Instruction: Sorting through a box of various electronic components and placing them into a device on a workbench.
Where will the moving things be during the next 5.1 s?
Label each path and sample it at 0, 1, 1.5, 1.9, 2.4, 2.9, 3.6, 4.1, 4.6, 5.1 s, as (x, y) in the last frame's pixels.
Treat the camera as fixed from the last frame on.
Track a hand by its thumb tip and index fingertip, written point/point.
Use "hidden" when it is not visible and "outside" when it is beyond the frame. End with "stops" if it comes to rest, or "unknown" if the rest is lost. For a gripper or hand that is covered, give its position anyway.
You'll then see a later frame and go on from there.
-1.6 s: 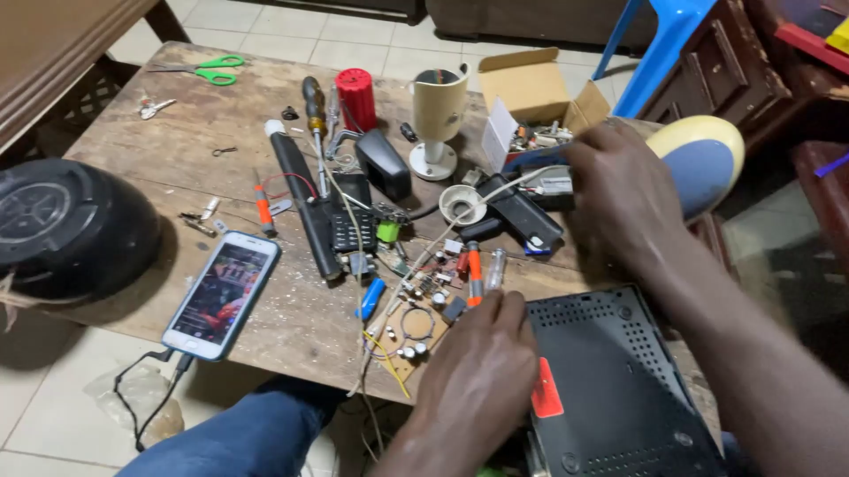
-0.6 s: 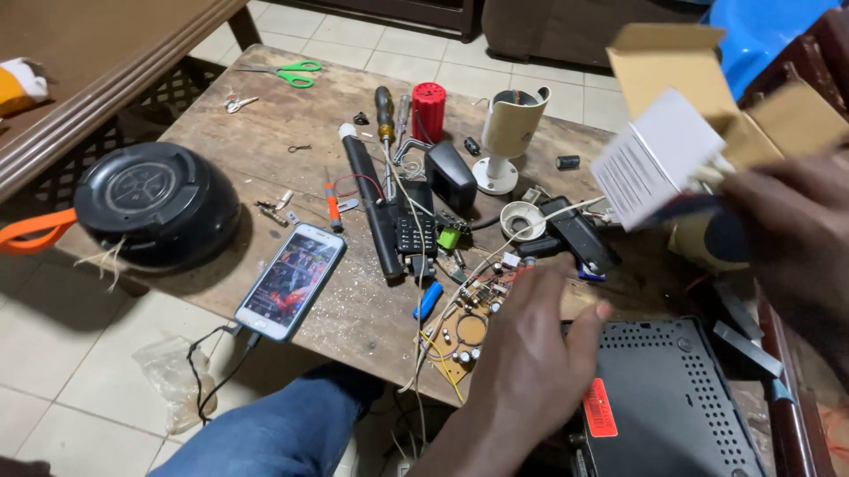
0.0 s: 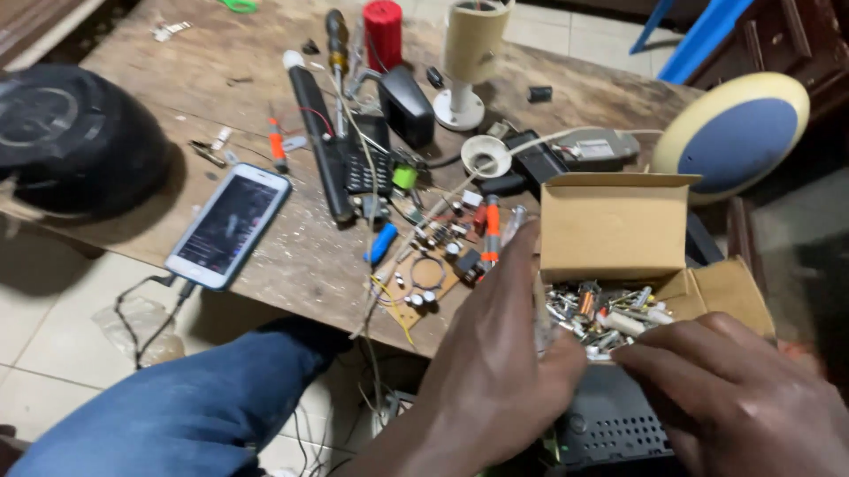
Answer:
open cardboard box of small components: (624, 285) (636, 301) (624, 302) (606, 272) stops
white smartphone in a blue case: (228, 225) (228, 225) (228, 225) (228, 225) (228, 225) (230, 230) (245, 226) stops
black perforated set-top box: (617, 404) (617, 404) (617, 404) (623, 377) (601, 370) stops
left hand: (571, 335)/(529, 223) (583, 308)/(561, 264) (543, 317)/(545, 304) (534, 294)/(541, 286) (318, 159)/(264, 178) (258, 271)/(192, 209) (278, 200)/(218, 238) (256, 149)/(232, 236) (255, 148)/(245, 226) (245, 210)/(225, 235)
right hand: (658, 383)/(612, 347) (593, 393)/(586, 354) (653, 407)/(655, 368) (637, 453)/(654, 416) (618, 397)/(644, 401) (608, 395)/(629, 399) stops

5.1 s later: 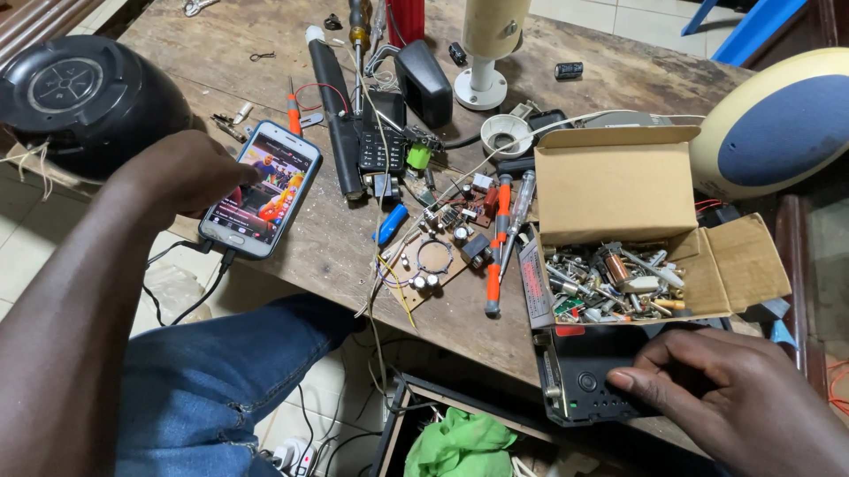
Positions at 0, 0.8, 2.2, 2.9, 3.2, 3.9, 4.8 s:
left hand: (260, 174)/(241, 199) (268, 153)/(230, 208) (259, 105)/(248, 192) (268, 114)/(244, 180) (269, 122)/(233, 176) (253, 164)/(228, 190) (301, 217)/(242, 191)

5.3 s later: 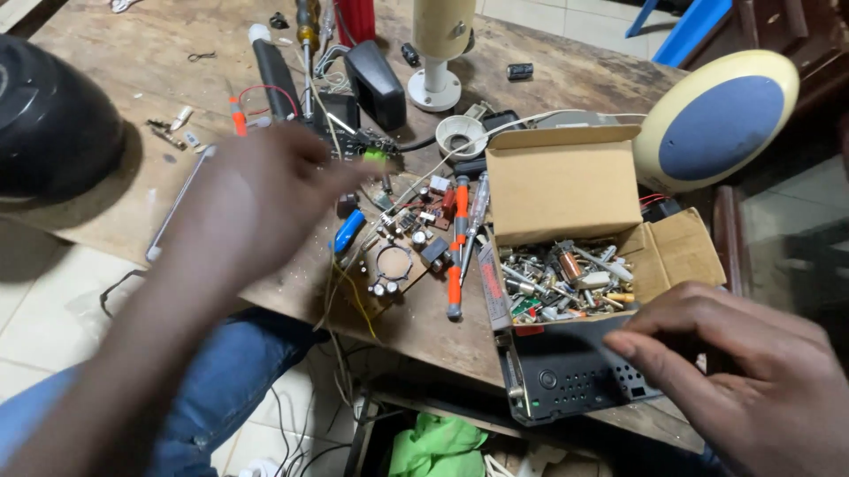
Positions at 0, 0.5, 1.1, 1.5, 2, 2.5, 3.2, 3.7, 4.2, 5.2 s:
open cardboard box of small components: (570, 246) (583, 247) (600, 248) (610, 254) (611, 260) (614, 261) (615, 261) (622, 260) (623, 258) (615, 257)
left hand: (384, 161)/(331, 194) (501, 278)/(503, 260) (512, 286)/(527, 276) (519, 298)/(525, 266) (518, 298)/(545, 294) (520, 296)/(523, 274) (521, 298)/(531, 270) (521, 308)/(529, 272) (521, 311)/(539, 264) (519, 300)/(537, 272)
right hand: (612, 337)/(631, 345) (584, 319)/(584, 299) (574, 314)/(559, 275) (563, 332)/(538, 278) (598, 325)/(574, 307) (599, 326)/(588, 314) (585, 341)/(592, 345) (559, 299)/(569, 308) (550, 298)/(569, 310) (576, 309)/(569, 313)

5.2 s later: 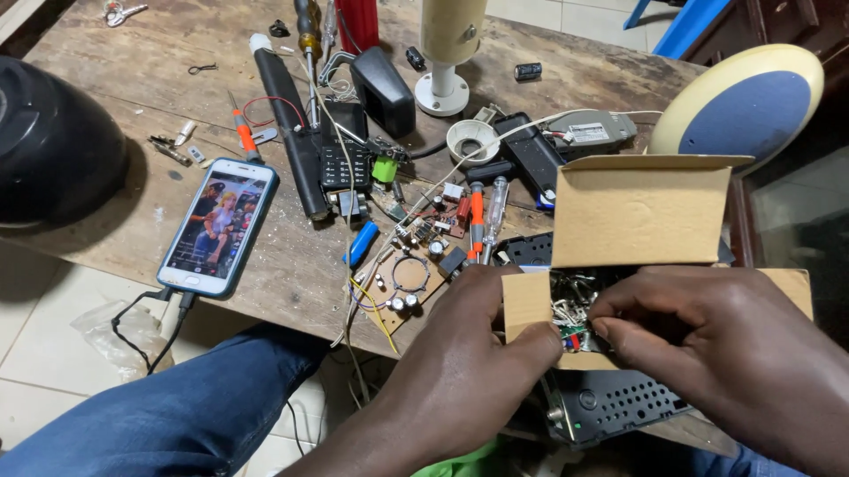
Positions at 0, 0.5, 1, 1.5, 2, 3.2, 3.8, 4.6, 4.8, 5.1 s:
open cardboard box of small components: (637, 270) (638, 271) (640, 273) (642, 275) (649, 278) (654, 278) (651, 279) (641, 275) stops
right hand: (600, 327)/(591, 330) (585, 332)/(565, 312) (629, 348)/(611, 332) (574, 329)/(570, 321) (578, 345)/(572, 323) (579, 317)/(592, 334) (585, 323)/(575, 329) (611, 318)/(608, 338) (627, 321)/(624, 333) (653, 318)/(652, 326)

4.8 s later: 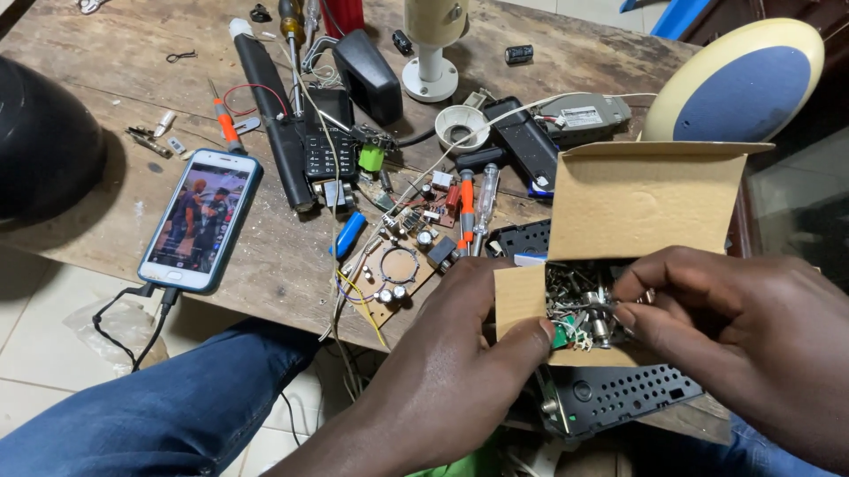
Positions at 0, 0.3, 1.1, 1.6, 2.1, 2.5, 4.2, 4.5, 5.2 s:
left hand: (544, 319)/(540, 280) (541, 322)/(539, 279) (538, 316)/(543, 277) (543, 324)/(532, 300) (543, 317)/(532, 298) (546, 315)/(526, 308) (552, 316)/(547, 276) (558, 313)/(548, 266) (559, 323)/(560, 281)
right hand: (621, 310)/(619, 322) (648, 307)/(648, 314) (590, 300)/(581, 283) (572, 290)/(602, 320) (593, 294)/(586, 298) (617, 316)/(613, 307) (739, 434)/(743, 468) unknown

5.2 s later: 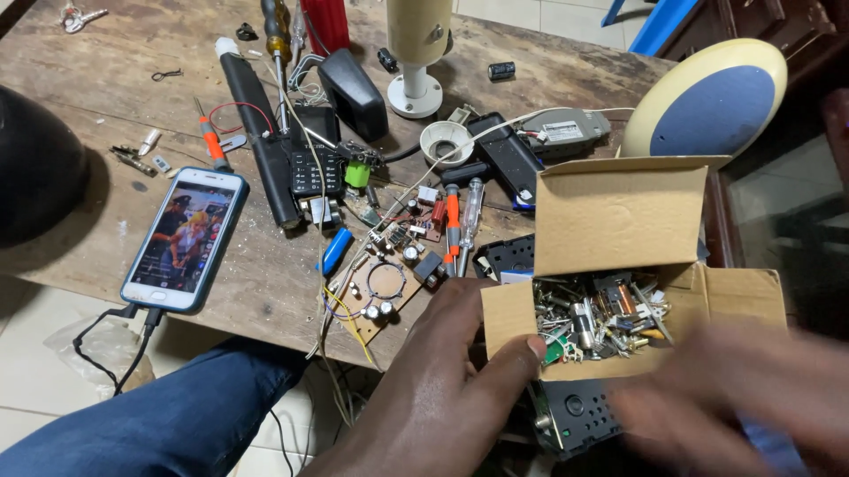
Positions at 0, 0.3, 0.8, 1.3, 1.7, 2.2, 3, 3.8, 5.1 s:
left hand: (533, 335)/(536, 293) (526, 344)/(534, 296) (532, 347)/(540, 302) (530, 346)/(535, 307) (531, 355)/(534, 296) (534, 345)/(541, 300) (529, 344)/(534, 298) (527, 340)/(535, 292) (512, 322)/(532, 304)
right hand: (737, 331)/(722, 312) (571, 317)/(561, 304) (560, 319)/(574, 335) (586, 316)/(570, 318) (557, 331)/(550, 322) (619, 317)/(596, 295) (551, 362)/(551, 346) (538, 359)/(535, 326) (607, 333)/(604, 322)

